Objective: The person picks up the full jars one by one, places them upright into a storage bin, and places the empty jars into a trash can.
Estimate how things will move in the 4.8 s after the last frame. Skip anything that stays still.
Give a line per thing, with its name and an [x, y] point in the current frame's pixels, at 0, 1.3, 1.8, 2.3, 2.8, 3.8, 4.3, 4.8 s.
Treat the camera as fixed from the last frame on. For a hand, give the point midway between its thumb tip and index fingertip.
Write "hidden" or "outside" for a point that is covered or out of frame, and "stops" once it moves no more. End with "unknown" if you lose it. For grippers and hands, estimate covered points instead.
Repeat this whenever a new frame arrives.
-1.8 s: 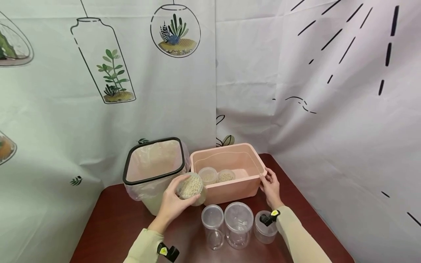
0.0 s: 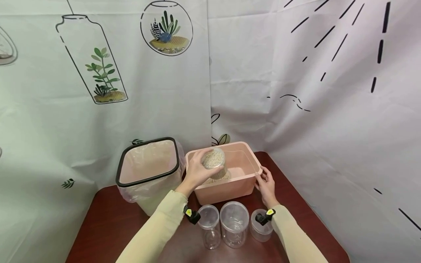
clear jar filled with pale beans: [215, 163] [234, 162] [240, 162] [244, 163] [245, 168] hidden hidden [236, 175]
left hand: [215, 159] [236, 158] [241, 159] [245, 161] [244, 168] [244, 166] [235, 167] [225, 171]

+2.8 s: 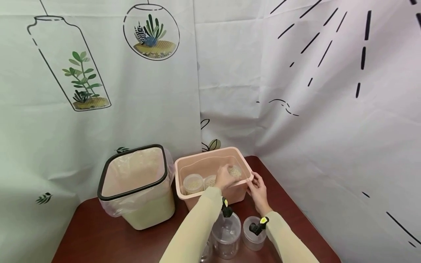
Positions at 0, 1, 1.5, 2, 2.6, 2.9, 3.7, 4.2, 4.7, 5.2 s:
clear jar filled with pale beans: [236, 174] hidden hidden [226, 181] stops
left hand: [235, 174] [235, 172] [226, 174] [215, 178] [181, 183] [156, 185] [120, 191] [107, 194] [110, 194] [112, 194]
right hand: [248, 177] [248, 177] [248, 177] [248, 177] [254, 182] [254, 189] [251, 215] [248, 230] [249, 237] [249, 236]

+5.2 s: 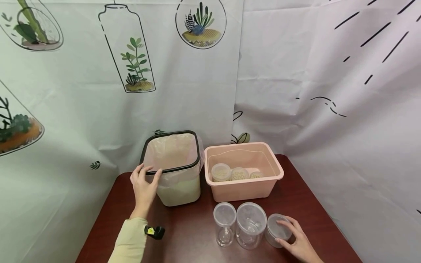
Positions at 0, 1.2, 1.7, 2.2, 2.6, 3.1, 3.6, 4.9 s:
short empty clear jar: [278, 231] [298, 198] [290, 177] [266, 168] [246, 165] [228, 163] [210, 156] [188, 148]
right hand: [275, 234] [301, 203] [293, 183] [268, 173] [244, 169] [225, 167] [206, 159] [183, 151]

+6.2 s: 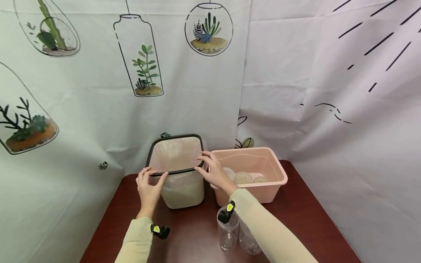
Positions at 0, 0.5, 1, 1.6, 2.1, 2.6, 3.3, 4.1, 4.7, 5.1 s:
tall narrow empty clear jar: [228, 230] [228, 230] [228, 230] [228, 230] [228, 230] [228, 230] [227, 228] [223, 223] [214, 206] [206, 194]
right hand: [192, 165] [201, 170] [205, 173] [212, 180] [215, 201] [218, 215] [219, 227] [215, 220] [208, 205] [201, 193]

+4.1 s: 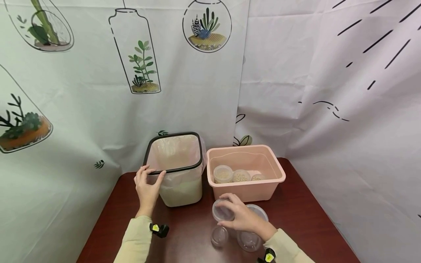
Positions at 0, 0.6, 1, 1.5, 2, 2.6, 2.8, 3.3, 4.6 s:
tall narrow empty clear jar: [222, 222] [213, 205] [205, 193] [195, 176] [192, 161] [189, 152] [189, 151] [188, 153] hidden
right hand: [214, 219] [207, 203] [200, 192] [195, 175] [194, 161] [187, 152] [185, 153] [180, 157] [181, 164]

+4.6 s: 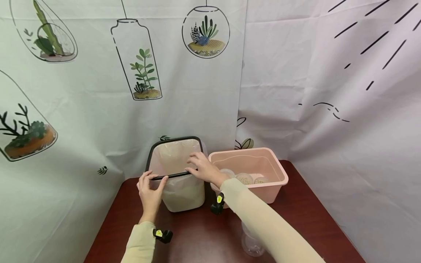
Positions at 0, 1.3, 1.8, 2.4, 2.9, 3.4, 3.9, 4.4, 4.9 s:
right hand: [183, 167] [204, 170] [213, 176] [226, 187] [236, 199] [247, 211] [252, 219] [253, 228] [255, 233]

